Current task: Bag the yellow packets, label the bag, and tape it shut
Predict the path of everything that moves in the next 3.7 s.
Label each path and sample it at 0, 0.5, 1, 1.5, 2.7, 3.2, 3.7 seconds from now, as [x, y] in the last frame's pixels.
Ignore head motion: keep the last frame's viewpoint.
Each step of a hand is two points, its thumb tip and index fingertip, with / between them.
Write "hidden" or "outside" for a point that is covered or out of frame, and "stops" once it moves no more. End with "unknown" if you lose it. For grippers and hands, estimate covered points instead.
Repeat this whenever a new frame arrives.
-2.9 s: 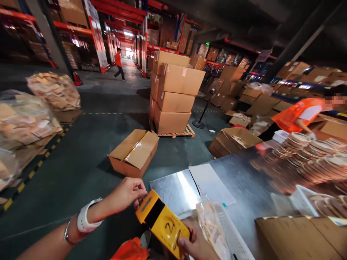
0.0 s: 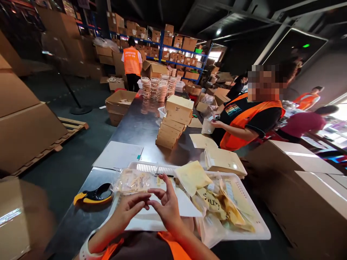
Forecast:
clear plastic bag of yellow packets: [132, 182] [132, 182] [132, 182] [132, 182] [126, 163] [133, 197] [130, 224]
right hand: [150, 201]/[162, 176] [147, 199]/[152, 183] [146, 198]/[150, 179] [144, 201]/[144, 182] [177, 183]/[184, 174] [160, 187]/[168, 171] [134, 204]/[134, 207]

